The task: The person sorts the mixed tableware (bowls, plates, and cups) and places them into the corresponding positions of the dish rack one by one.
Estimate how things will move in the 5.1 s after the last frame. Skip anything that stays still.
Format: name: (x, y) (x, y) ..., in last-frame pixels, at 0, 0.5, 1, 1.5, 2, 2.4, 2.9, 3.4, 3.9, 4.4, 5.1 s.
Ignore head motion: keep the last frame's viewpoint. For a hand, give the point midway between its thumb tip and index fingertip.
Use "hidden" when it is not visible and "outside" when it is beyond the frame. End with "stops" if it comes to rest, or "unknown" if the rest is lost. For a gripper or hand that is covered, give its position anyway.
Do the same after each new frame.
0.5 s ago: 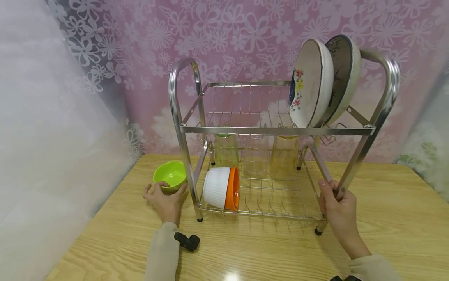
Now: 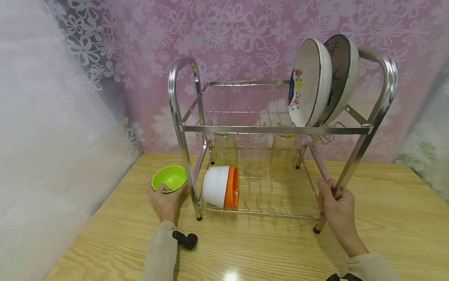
lime green plastic bowl: (169, 180) (163, 180) (157, 186) (163, 193) (165, 201) (168, 206) (168, 218) (184, 233) (209, 234) (239, 210) (256, 190)
left hand: (185, 188) (177, 188) (167, 185) (167, 188) (171, 194) (174, 200) (177, 212) (191, 227) (214, 230) (246, 207) (264, 186)

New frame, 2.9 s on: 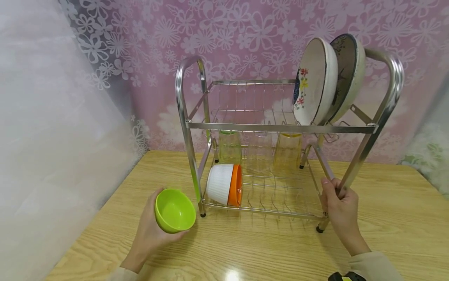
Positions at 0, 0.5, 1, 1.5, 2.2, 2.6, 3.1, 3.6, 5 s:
lime green plastic bowl: (175, 211) (188, 224) (212, 224) (240, 203) (257, 188) (257, 187) (253, 189) (258, 191) (263, 191)
left hand: (181, 208) (195, 223) (218, 226) (250, 204) (267, 184) (266, 185) (262, 187) (260, 189) (271, 189)

